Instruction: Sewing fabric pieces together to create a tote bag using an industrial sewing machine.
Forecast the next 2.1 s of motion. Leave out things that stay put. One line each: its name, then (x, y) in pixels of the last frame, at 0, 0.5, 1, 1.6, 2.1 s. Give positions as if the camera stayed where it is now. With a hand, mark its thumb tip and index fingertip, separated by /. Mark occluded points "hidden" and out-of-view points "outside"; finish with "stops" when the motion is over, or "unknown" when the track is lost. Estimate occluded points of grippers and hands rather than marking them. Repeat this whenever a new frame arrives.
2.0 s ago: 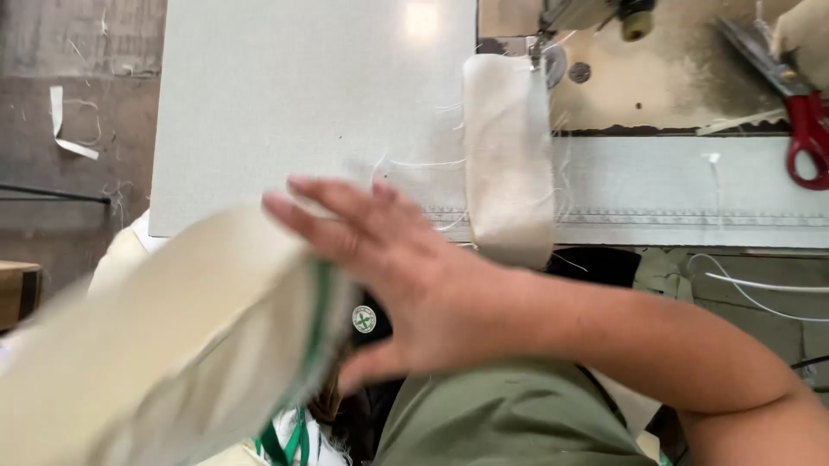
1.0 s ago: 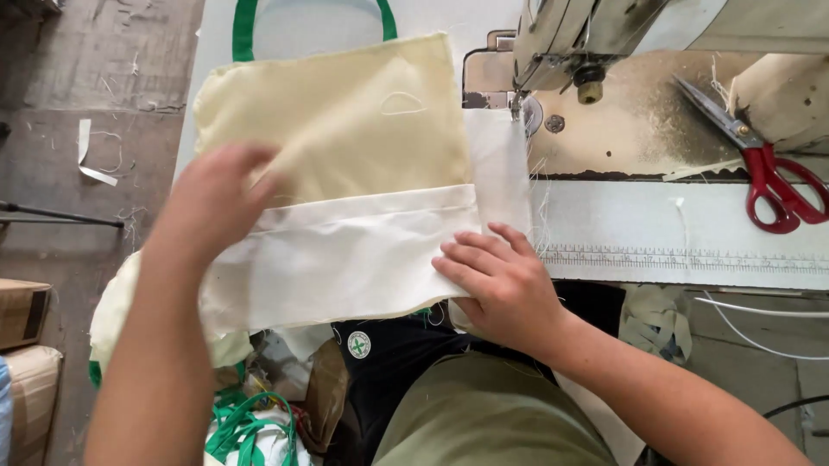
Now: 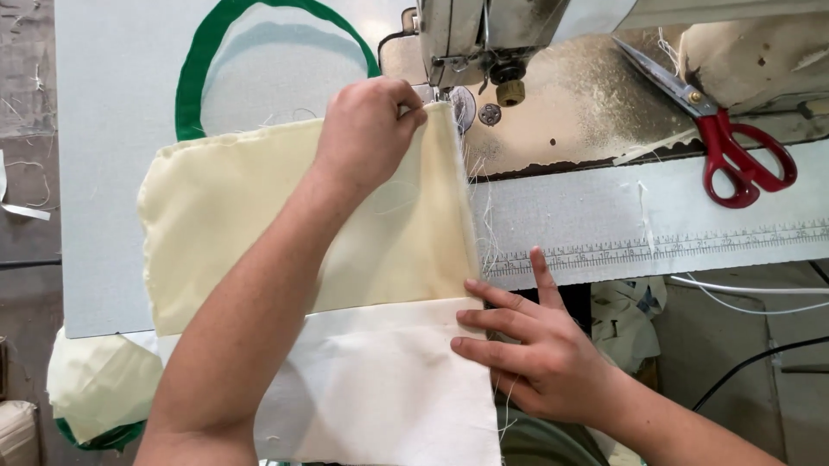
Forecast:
long off-white fabric strip: (505, 281) (544, 339) stops
left hand: (419, 109)/(419, 115) (422, 109)/(420, 122) (439, 150)/(436, 118) (443, 169)/(436, 119) (446, 164)/(436, 113)
right hand: (485, 354)/(457, 348) (491, 253)/(474, 243) (450, 227)/(451, 175) (444, 203)/(446, 148) (447, 200)/(446, 141)

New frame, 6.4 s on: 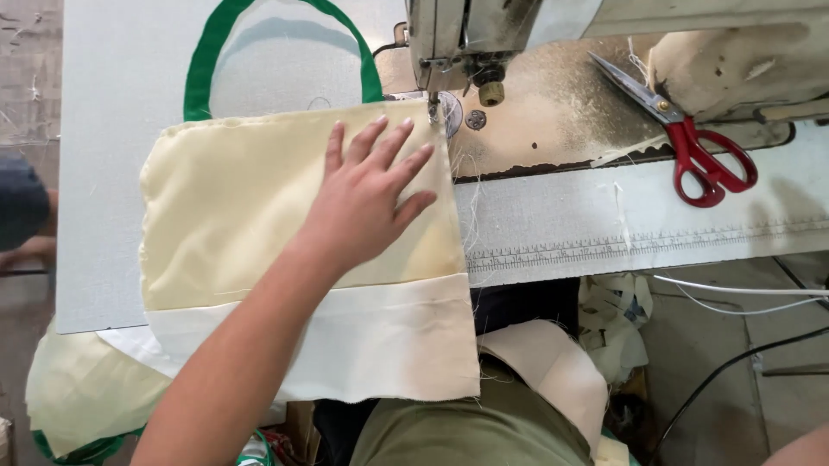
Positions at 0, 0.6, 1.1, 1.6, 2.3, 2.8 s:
cream and white bag panel with green handle: (308, 252) (331, 247) (314, 251) (311, 260) (309, 254) (309, 251)
long off-white fabric strip: (518, 343) (518, 343) (518, 343) (518, 343) (501, 328) (504, 311)

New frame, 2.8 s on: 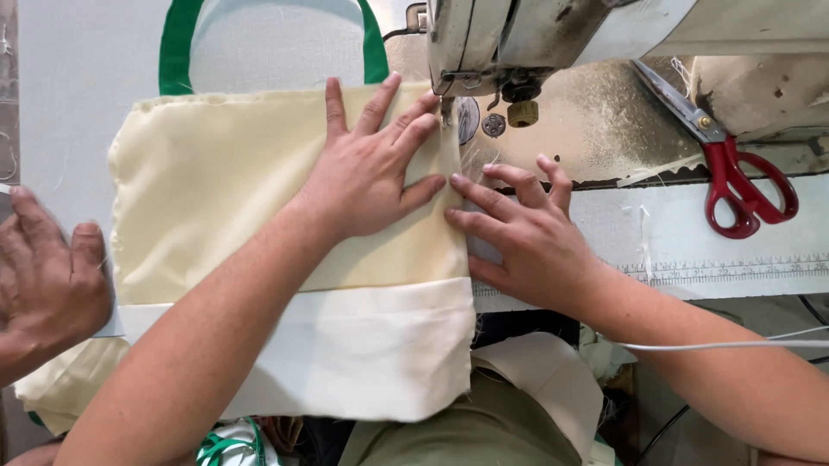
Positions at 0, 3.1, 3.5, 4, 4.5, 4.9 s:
cream and white bag panel with green handle: (295, 249) (279, 165) (289, 147) (278, 188) (286, 202) (294, 193)
long off-white fabric strip: (505, 352) (434, 347) (426, 323) (434, 316) (445, 350) (436, 349)
left hand: (447, 177)/(438, 111) (277, 231)/(316, 184) (267, 199)/(296, 171) (327, 250)/(407, 204) (433, 288)/(448, 280) (456, 307)/(462, 252)
right hand: (451, 254)/(454, 219) (636, 460)/(577, 423) (452, 299)/(454, 230) (465, 235)/(488, 166) (474, 289)/(478, 258) (467, 299)/(473, 260)

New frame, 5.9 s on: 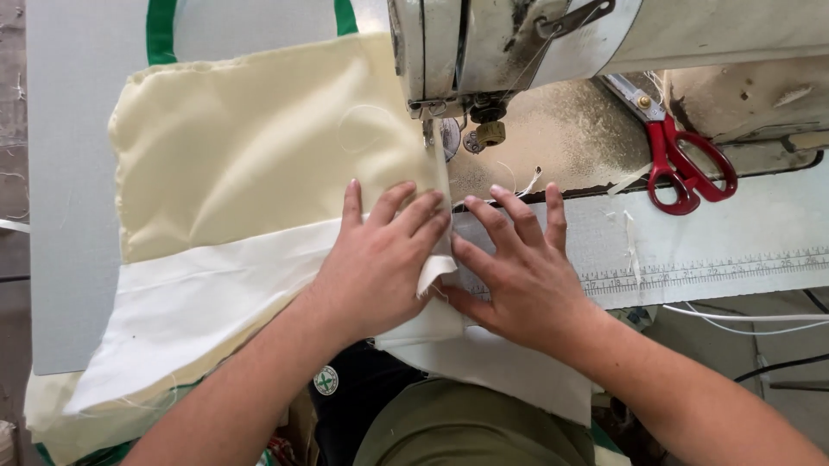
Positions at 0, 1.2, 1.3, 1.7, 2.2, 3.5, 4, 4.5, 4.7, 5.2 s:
cream and white bag panel with green handle: (272, 201) (275, 183) (276, 183) (271, 183) (263, 159) (271, 154) (270, 165) (274, 144) stops
long off-white fabric strip: (434, 326) (429, 332) (426, 330) (420, 326) (414, 308) (421, 314) (429, 315) (413, 305) stops
left hand: (442, 283)/(445, 214) (415, 265)/(441, 210) (413, 269)/(440, 213) (436, 286)/(441, 209) (433, 261)/(436, 194) (420, 252)/(441, 187) (422, 244)/(448, 194) (428, 245)/(437, 188) (432, 245)/(438, 195) (437, 246)/(438, 193)
right hand: (439, 293)/(453, 247) (442, 317)/(456, 285) (441, 318)/(458, 286) (438, 327)/(446, 230) (431, 308)/(444, 211) (435, 289)/(434, 205) (455, 204)/(443, 165) (458, 201)/(438, 167) (458, 199)/(440, 168) (453, 195)/(440, 164)

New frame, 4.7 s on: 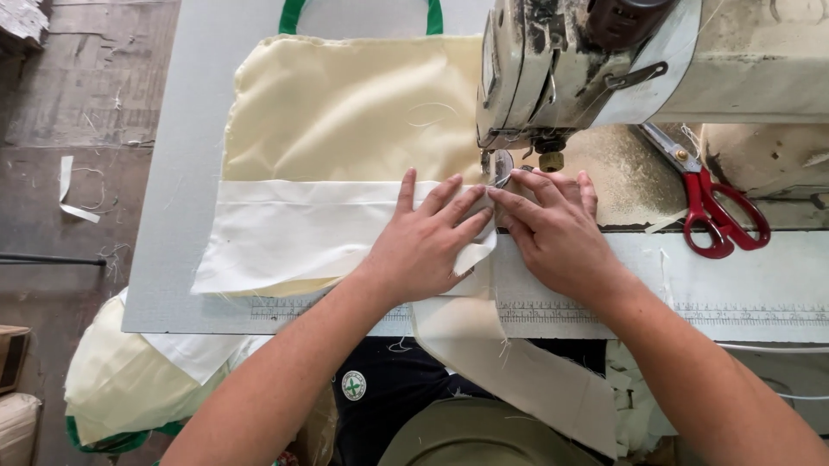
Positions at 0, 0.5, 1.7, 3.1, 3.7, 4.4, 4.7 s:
cream and white bag panel with green handle: (352, 158) (351, 157) (360, 146) (363, 129) (364, 131) (362, 109) (360, 111)
long off-white fabric strip: (456, 311) (454, 311) (456, 318) (466, 304) (469, 306) (471, 287) (466, 290)
left hand: (478, 260)/(487, 216) (482, 261)/(488, 214) (471, 243)/(483, 235) (486, 238)/(486, 235) (484, 232)/(483, 236) (482, 211)/(481, 211) (480, 213)/(477, 220)
right hand: (505, 222)/(491, 194) (501, 218)/(492, 190) (493, 340)/(478, 278) (511, 309)/(493, 288) (524, 284)/(501, 257) (493, 264)/(499, 247) (489, 274)/(490, 250)

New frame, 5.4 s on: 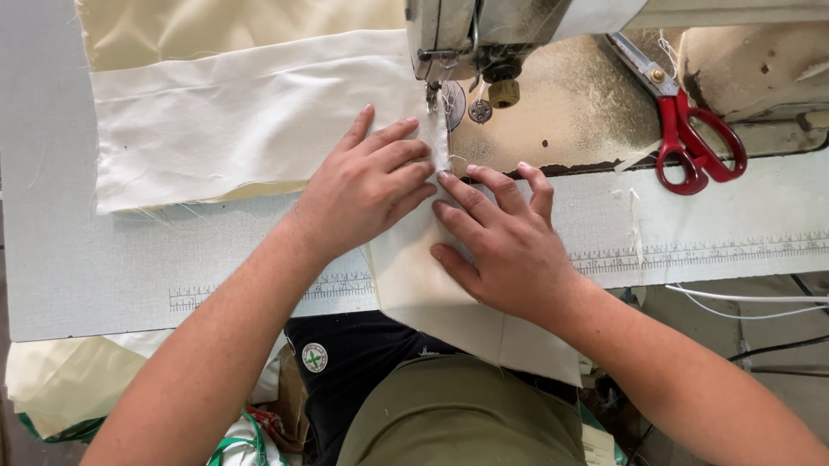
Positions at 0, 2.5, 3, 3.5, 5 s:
cream and white bag panel with green handle: (256, 34) outside outside outside (334, 45)
long off-white fabric strip: (414, 256) (407, 231) (409, 230) (421, 248) (349, 237)
red-handled scissors: (667, 91) (667, 91) (667, 91) (667, 91) (541, 192)
left hand: (434, 187)/(427, 172) (420, 126)/(424, 111) (422, 124)/(418, 105) (449, 135)/(414, 79) (430, 135)/(419, 85)

